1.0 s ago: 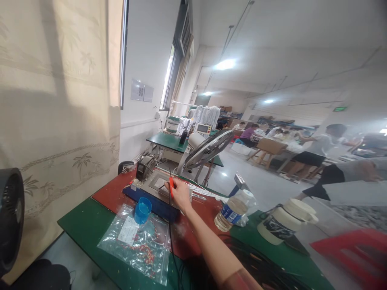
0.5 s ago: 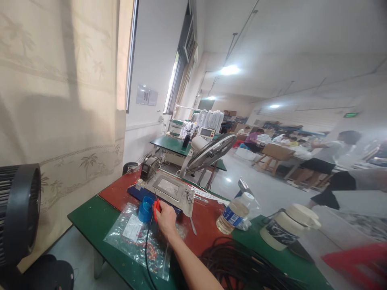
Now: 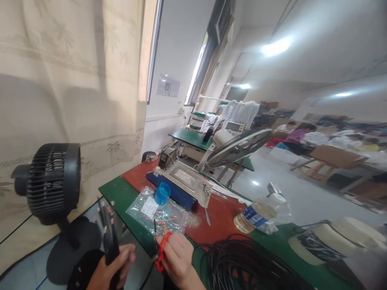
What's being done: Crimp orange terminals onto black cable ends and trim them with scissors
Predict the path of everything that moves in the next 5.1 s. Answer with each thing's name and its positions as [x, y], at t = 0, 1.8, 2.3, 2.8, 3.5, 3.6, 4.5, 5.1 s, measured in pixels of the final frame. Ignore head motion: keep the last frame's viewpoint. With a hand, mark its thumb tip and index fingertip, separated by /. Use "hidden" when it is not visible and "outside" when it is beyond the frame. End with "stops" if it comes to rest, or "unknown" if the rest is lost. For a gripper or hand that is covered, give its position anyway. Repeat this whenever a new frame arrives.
red-handled scissors: [162, 248] outside outside [193, 286] [176, 269] [180, 268] [176, 279] [181, 260]
bundle of black cables: [111, 246] hidden [132, 257] [129, 261] [140, 254] [141, 253] [147, 244] [148, 245]
black cable: [154, 262] [144, 284] [147, 271] [150, 259] hidden hidden hidden hidden
right hand: [161, 244]/[157, 239] outside [194, 289]/outside unknown

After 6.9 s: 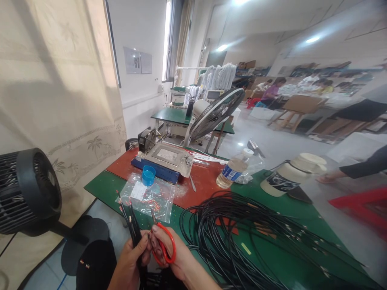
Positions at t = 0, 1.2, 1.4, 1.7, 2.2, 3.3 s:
red-handled scissors: [161, 237] [164, 239] [163, 238] [164, 233] [163, 237] [148, 252]
black cable: [149, 239] [149, 237] [150, 237] [151, 239] [152, 243] [140, 234]
left hand: [148, 234]/[150, 247] [148, 233]/[149, 241] [148, 234]/[150, 247] [149, 236]/[149, 252] [151, 238]/[149, 254] [142, 230]/[146, 230]
right hand: [153, 223]/[152, 246] [153, 231]/[153, 247] [152, 230]/[153, 246] [153, 224]/[158, 241] [150, 231]/[156, 241] [146, 251]/[140, 246]

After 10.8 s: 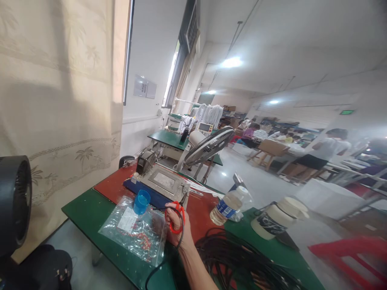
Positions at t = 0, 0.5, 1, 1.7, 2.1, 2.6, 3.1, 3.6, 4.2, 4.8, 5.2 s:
red-handled scissors: [177, 216] [219, 252] [265, 286] outside outside outside outside [163, 283] [155, 283] outside outside
bundle of black cables: hidden hidden outside outside outside outside [112, 289] [122, 275] [120, 285] stops
black cable: [175, 246] [229, 284] [111, 279] hidden hidden hidden hidden hidden hidden hidden hidden
right hand: [168, 209]/[165, 206] [208, 238]/[201, 233] [250, 276]/[249, 273] outside outside outside outside [153, 270]/outside [146, 270]/outside [142, 279]/outside [143, 275]/outside

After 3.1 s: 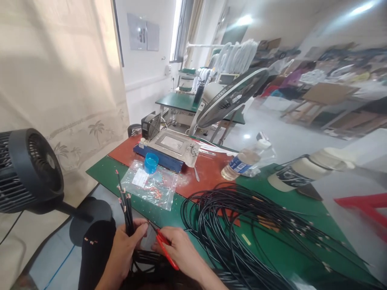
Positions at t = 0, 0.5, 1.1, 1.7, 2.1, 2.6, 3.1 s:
red-handled scissors: [163, 243] [168, 219] [161, 218] [161, 228] [159, 225] [162, 224] [163, 225]
bundle of black cables: [129, 222] [134, 214] [133, 219] [135, 220] [133, 220] stops
left hand: [147, 224]/[146, 224] [151, 217]/[152, 214] [147, 221]/[150, 230] [148, 225]/[150, 237] [147, 223]/[148, 236] [146, 220]/[149, 225] [144, 219]/[146, 218]
right hand: [154, 242]/[168, 249] [158, 210]/[160, 224] [152, 211]/[153, 225] [149, 216]/[151, 230] [150, 214]/[149, 231] [151, 218]/[153, 229] [151, 220]/[153, 226]

